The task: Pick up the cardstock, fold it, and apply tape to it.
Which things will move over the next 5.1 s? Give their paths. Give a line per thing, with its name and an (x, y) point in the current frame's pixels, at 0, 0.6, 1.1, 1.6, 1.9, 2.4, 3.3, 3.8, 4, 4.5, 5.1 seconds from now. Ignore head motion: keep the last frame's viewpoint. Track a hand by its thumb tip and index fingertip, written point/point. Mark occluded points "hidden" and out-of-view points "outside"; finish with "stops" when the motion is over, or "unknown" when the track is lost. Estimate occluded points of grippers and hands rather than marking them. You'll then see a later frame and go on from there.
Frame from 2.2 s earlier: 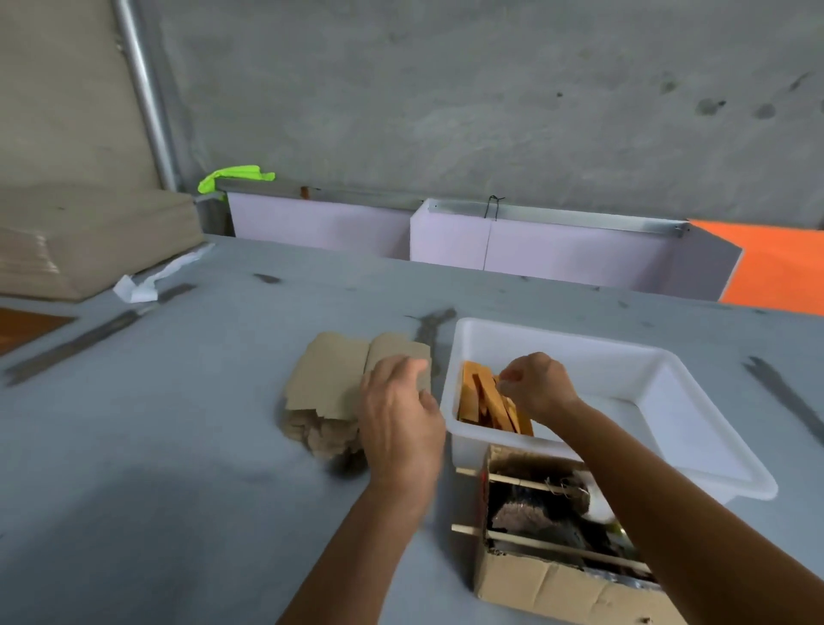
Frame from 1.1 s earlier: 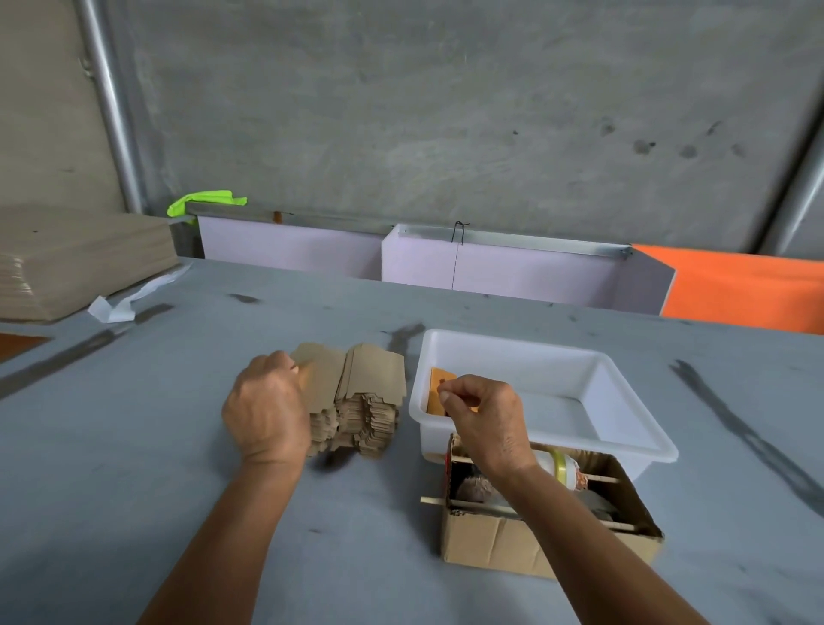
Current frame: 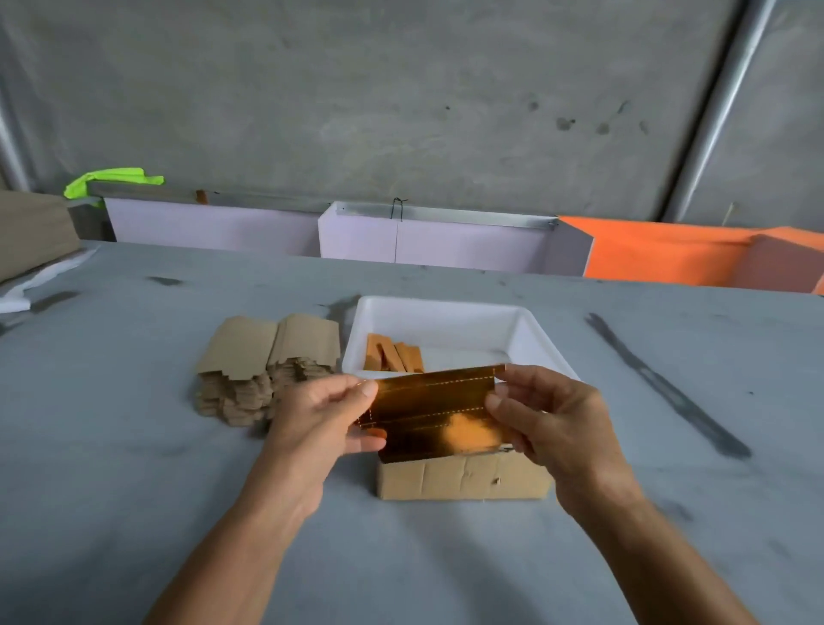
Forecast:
gold foil cardstock with brown back: (433, 412) (450, 562) (460, 555) (444, 555) stops
left hand: (371, 382)/(380, 381) (414, 600)/(415, 595) (419, 612)/(413, 615) (421, 615)/(413, 612) (430, 612)/(418, 609) (416, 592)/(397, 589) (413, 560)/(378, 576) (396, 562)/(378, 559) (409, 579)/(413, 595) (436, 572)/(431, 601) (388, 614)/(400, 582)
right hand: (487, 400)/(487, 373) (494, 606)/(492, 602) (499, 583)/(509, 601) (472, 583)/(487, 608) (469, 605)/(484, 612) (473, 564)/(480, 573) (467, 571)/(506, 582) (486, 581)/(497, 589) (497, 594)/(480, 596) (471, 567)/(457, 589) (502, 608)/(477, 582)

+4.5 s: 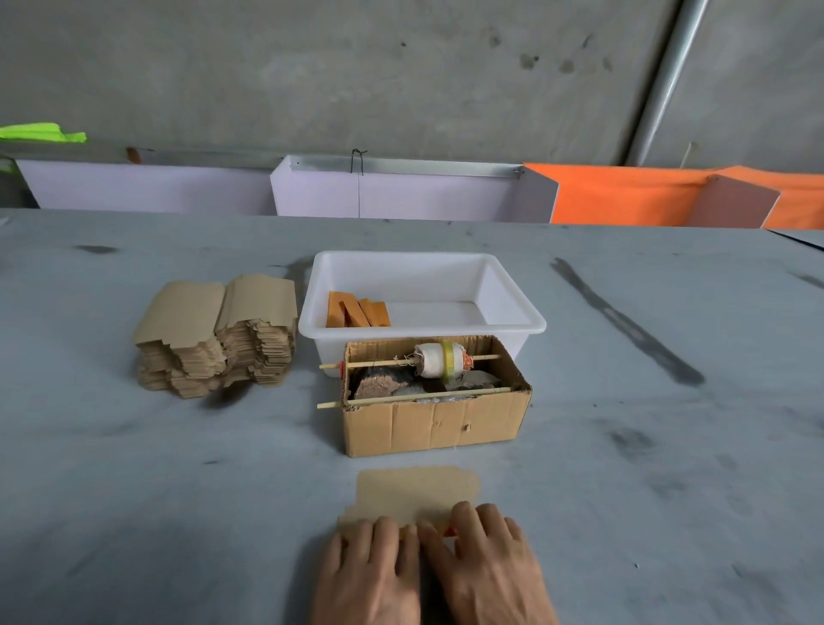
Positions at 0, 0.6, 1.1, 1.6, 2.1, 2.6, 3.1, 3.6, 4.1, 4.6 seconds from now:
gold foil cardstock with brown back: (415, 500) (416, 503) (407, 489) (411, 516) (413, 548) (404, 546) (400, 552) (403, 556) (408, 553) (414, 548)
left hand: (405, 521)/(404, 546) (360, 565)/(372, 533) (341, 528)/(353, 497) (390, 493)/(381, 451) (395, 504)/(385, 503) (379, 506)/(393, 501) (368, 518)/(377, 517) (347, 541)/(345, 555) (356, 569)/(368, 576) (390, 552)/(385, 555)
right hand: (441, 512)/(429, 533) (474, 545)/(449, 524) (449, 470)/(442, 448) (440, 493)/(422, 463) (442, 518)/(435, 477) (443, 493)/(429, 487) (444, 504)/(429, 508) (453, 513)/(458, 535) (475, 552)/(454, 557) (441, 604)/(423, 562)

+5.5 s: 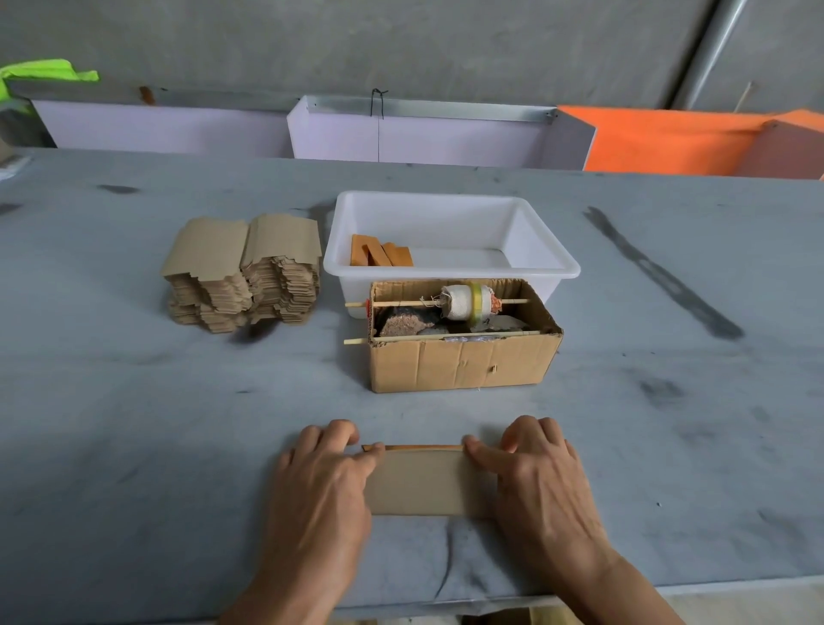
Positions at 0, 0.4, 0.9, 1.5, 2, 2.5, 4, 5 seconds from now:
gold foil cardstock with brown back: (422, 481) (424, 487) (423, 494) (417, 497) (417, 431) (427, 428) (466, 447) (477, 415)
left hand: (333, 523)/(376, 475) (400, 426)/(389, 437) (404, 443)/(405, 445) (408, 447)/(413, 438) (396, 409)/(398, 407) (406, 417)/(407, 415) (443, 449)/(473, 434) (437, 420)/(439, 397)
right hand: (507, 480)/(471, 447) (457, 474)/(466, 463) (453, 426)/(448, 437) (444, 441)/(431, 437) (470, 499)/(464, 431) (471, 449)/(472, 443) (504, 418)/(504, 426) (520, 415)/(520, 423)

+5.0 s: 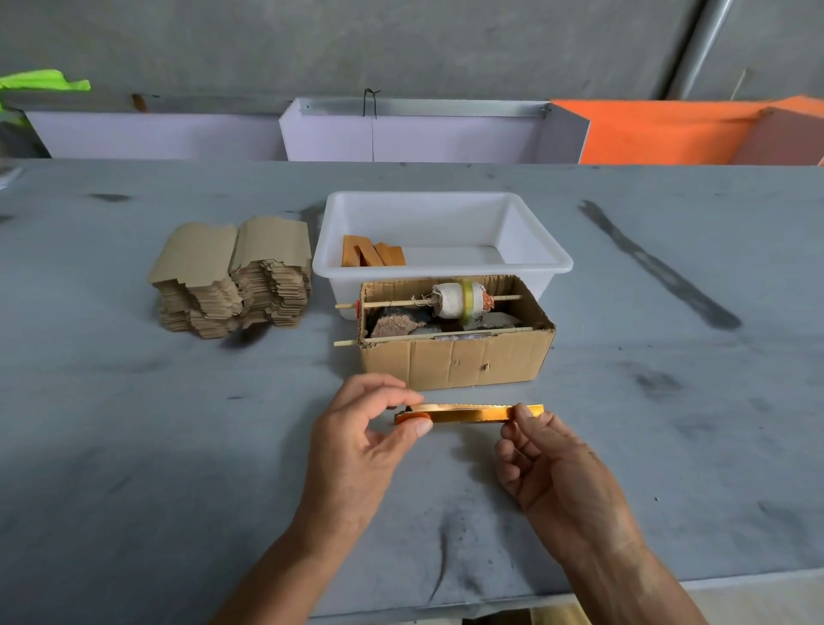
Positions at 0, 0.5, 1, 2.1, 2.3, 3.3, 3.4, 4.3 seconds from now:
gold foil cardstock with brown back: (469, 414) (469, 412) (469, 412) (464, 413) (463, 415) (469, 427) (468, 428) (462, 430)
left hand: (428, 420)/(428, 397) (429, 414)/(411, 393) (431, 412)/(422, 391) (430, 418)/(429, 396) (430, 419)/(426, 403) (425, 431)/(434, 434) (426, 432)/(435, 433) (421, 445)/(427, 399)
right hand: (512, 413)/(512, 421) (513, 416)/(513, 423) (513, 417)/(511, 423) (501, 415)/(500, 422) (503, 416)/(501, 423) (508, 418)/(517, 429) (508, 419)/(515, 432) (497, 432)/(499, 422)

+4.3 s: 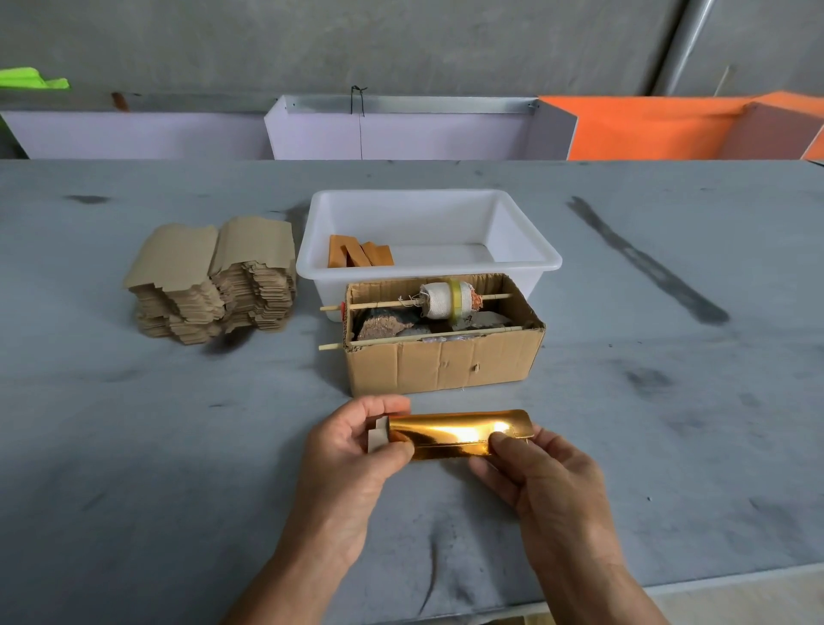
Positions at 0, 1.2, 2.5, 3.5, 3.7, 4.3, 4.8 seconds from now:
gold foil cardstock with brown back: (452, 434) (448, 413) (433, 411) (422, 404) (426, 405) (419, 402) (388, 406)
left hand: (410, 450)/(415, 403) (436, 431)/(421, 407) (374, 388)/(392, 410) (419, 409)/(409, 407) (421, 413)/(410, 408) (404, 404)/(401, 407) (375, 413)/(371, 412)
right hand: (487, 435)/(490, 424) (474, 414)/(485, 407) (457, 421)/(462, 416) (447, 413)/(453, 407) (437, 417)/(459, 401) (457, 405)/(453, 404) (491, 376)/(485, 380)

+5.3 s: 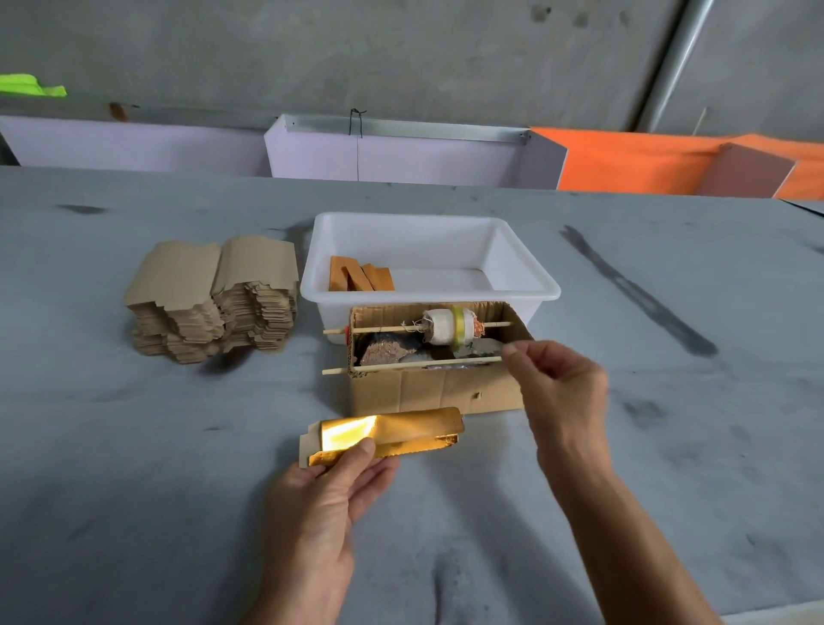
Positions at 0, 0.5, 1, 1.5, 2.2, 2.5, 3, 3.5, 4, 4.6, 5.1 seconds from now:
gold foil cardstock with brown back: (384, 436) (392, 437) (393, 439) (394, 441) (405, 428) (438, 407) (440, 405) (438, 408) (436, 406) (433, 409) (414, 411)
left hand: (370, 442)/(370, 441) (379, 447)/(376, 445) (383, 451)/(380, 448) (383, 451)/(378, 447) (392, 435)/(389, 431) (422, 404)/(421, 404) (423, 404)/(418, 417) (425, 407)/(420, 414) (424, 405)/(418, 409) (422, 408)/(412, 410) (403, 413)/(400, 408)
right hand: (503, 346)/(500, 360) (485, 348)/(497, 360) (471, 365)/(493, 357) (479, 369)/(487, 354) (471, 349)/(481, 343) (466, 355)/(475, 353) (469, 367)/(476, 366) (467, 379)/(478, 391) (461, 386)/(474, 407) (461, 393)/(472, 418) (473, 395)/(471, 422)

